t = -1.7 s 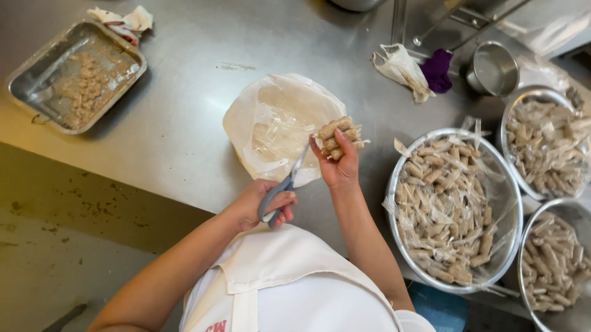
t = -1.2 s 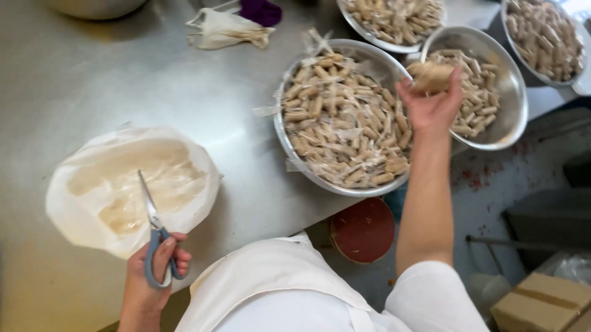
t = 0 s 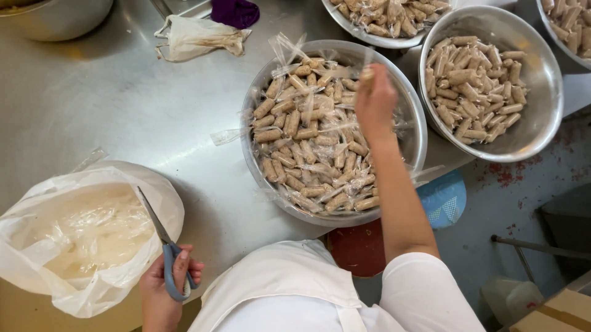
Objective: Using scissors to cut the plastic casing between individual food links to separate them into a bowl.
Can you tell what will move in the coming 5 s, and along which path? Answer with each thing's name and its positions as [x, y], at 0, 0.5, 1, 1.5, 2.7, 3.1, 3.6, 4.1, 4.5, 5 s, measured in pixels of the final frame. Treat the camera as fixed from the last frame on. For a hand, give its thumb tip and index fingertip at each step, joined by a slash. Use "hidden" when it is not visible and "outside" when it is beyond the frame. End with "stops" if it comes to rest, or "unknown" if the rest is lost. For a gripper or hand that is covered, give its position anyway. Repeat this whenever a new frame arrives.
scissors with blue-grey handles: [168, 243] [187, 229] [186, 231] [199, 232] [182, 262] [115, 291] [91, 305] [91, 307] [93, 315] [88, 323]
bunch of tan sausage links: [368, 74] [393, 92] [367, 125] [383, 109] [225, 169] [136, 213] [114, 226] [113, 234] [100, 241] [115, 244]
left hand: [185, 252]/[192, 251] [205, 240]/[209, 241] [204, 240]/[209, 241] [214, 243]/[218, 243] [189, 294]/[185, 283] [129, 316]/[131, 316] outside outside/[109, 327] outside outside
right hand: [363, 71]/[362, 76] [394, 110]/[394, 93] [357, 136]/[368, 134] [376, 132]/[378, 126] [226, 201]/[215, 175] [153, 233]/[136, 217] [133, 245]/[118, 226] [129, 254]/[103, 230] [114, 265]/[86, 242] [137, 267]/[116, 250]

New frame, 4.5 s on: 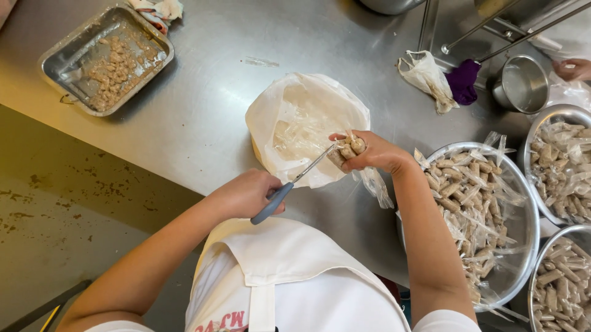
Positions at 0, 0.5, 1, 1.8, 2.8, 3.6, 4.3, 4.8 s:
scissors with blue-grey handles: [293, 184] [298, 187] [298, 185] [330, 186] [318, 176] [304, 173] [338, 169] [370, 185]
bunch of tan sausage links: [348, 149] [339, 157] [342, 154] [386, 122] [376, 127] [363, 137] hidden hidden
left hand: [284, 208]/[278, 201] [288, 214]/[288, 208] [291, 212]/[291, 211] [334, 206]/[332, 215] [322, 196]/[319, 204] [308, 183]/[307, 196] [340, 184]/[338, 192] [373, 198]/[368, 205]
right hand: [341, 171]/[331, 139] [338, 184]/[328, 159] [340, 183]/[335, 159] [384, 115]/[389, 105] [375, 120]/[376, 110] [345, 133]/[364, 127] [522, 268]/[520, 264] [500, 232]/[498, 237]

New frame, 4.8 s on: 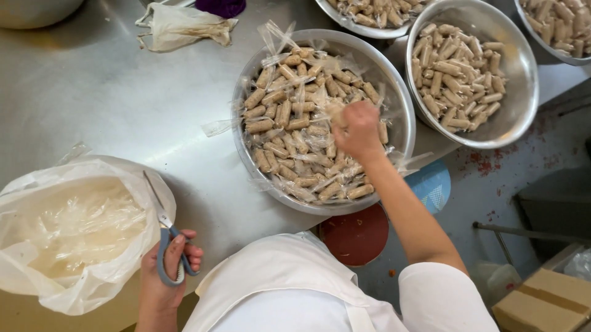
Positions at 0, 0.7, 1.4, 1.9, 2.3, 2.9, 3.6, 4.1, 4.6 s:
scissors with blue-grey handles: [168, 226] [169, 225] [174, 224] [168, 231] [179, 237] [116, 285] [76, 314] [96, 303] [85, 309]
bunch of tan sausage links: [338, 115] [371, 106] [362, 125] [350, 134] [333, 134] [129, 199] [119, 209] [120, 215] [118, 233]
left hand: [180, 235]/[193, 236] [182, 234]/[195, 236] [190, 235]/[200, 236] [184, 240]/[196, 241] [196, 248]/[199, 245] [134, 309]/[125, 314] outside [112, 331]/[116, 326] [99, 328]/[110, 331]
right hand: [336, 121]/[340, 125] [383, 126]/[375, 115] [360, 134]/[368, 114] [350, 150]/[345, 133] [320, 140]/[332, 129] [147, 223]/[132, 204] [131, 230]/[122, 206] [137, 227]/[118, 203] [137, 239]/[116, 222]

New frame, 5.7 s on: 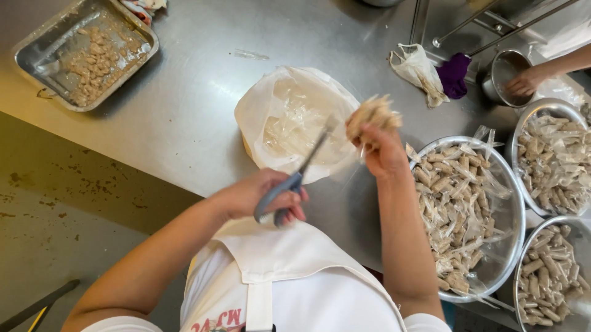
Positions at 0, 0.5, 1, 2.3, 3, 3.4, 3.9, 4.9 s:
scissors with blue-grey handles: [298, 175] [324, 185] [297, 171] [303, 202] [297, 193] [272, 171] [301, 160] [309, 158]
bunch of tan sausage links: [373, 119] [377, 119] [361, 124] [345, 150] [347, 154] [488, 221] hidden hidden
left hand: [303, 198]/[302, 203] [327, 206]/[325, 215] [299, 189]/[296, 200] [307, 226]/[305, 227] [300, 214]/[300, 219] [276, 190]/[277, 196] [303, 179]/[300, 184] [314, 175]/[311, 179]
right hand: [363, 123]/[364, 115] [374, 115]/[369, 102] [360, 117]/[358, 104] [339, 143]/[340, 138] [342, 147]/[345, 147] [493, 217]/[483, 223] [454, 220]/[456, 218] [450, 194]/[450, 173]

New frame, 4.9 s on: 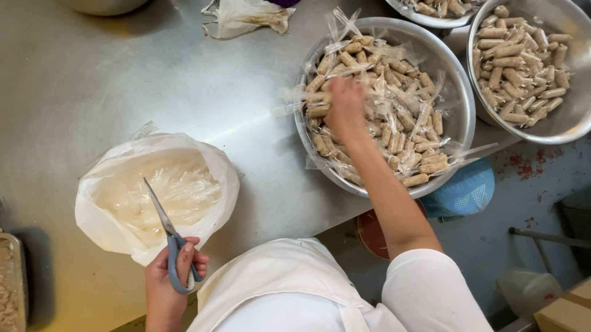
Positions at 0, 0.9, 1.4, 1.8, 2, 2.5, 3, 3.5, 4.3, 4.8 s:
scissors with blue-grey handles: [173, 235] [200, 234] [197, 235] [191, 244] [192, 256] [194, 255] [168, 261] [157, 264] [153, 266] [136, 267]
bunch of tan sausage links: hidden [384, 102] [361, 88] [360, 96] [361, 108] [228, 171] [200, 177] [201, 180] [187, 203] [187, 195]
left hand: [189, 245]/[199, 243] [216, 245]/[220, 243] [213, 246]/[218, 244] [207, 256]/[212, 252] [210, 268]/[213, 262] [208, 287]/[199, 282] [177, 290]/[169, 288] [168, 292]/[172, 290] [160, 297]/[169, 290] [149, 294]/[161, 289]
right hand: [348, 111]/[331, 92] [376, 115]/[378, 109] [357, 107]/[368, 78] [363, 114]/[363, 98] [350, 117]/[364, 105] [232, 201]/[215, 167] [216, 206]/[205, 180] [215, 196]/[206, 176] [201, 209]/[183, 197] [195, 206]/[181, 191]

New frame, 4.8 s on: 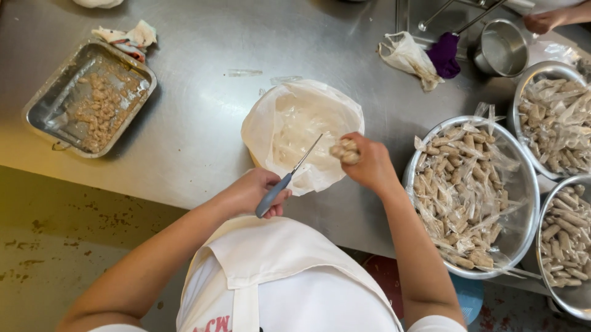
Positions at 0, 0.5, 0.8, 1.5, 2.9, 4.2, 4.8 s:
scissors with blue-grey handles: [290, 173] [324, 194] [323, 194] [316, 192] [303, 182] [349, 187] [265, 93]
bunch of tan sausage links: [344, 151] [379, 127] [374, 132] [374, 131] [358, 140] [532, 205] hidden
left hand: [290, 199]/[289, 201] [327, 217]/[323, 225] [325, 219]/[320, 226] [318, 214]/[315, 222] [309, 200]/[308, 211] [353, 205]/[352, 205] [273, 116]/[256, 98]
right hand: [343, 163]/[343, 145] [377, 121]/[383, 110] [370, 126]/[378, 114] [371, 126]/[379, 116] [356, 134]/[357, 124] [545, 210]/[540, 211] [325, 146]/[315, 133]

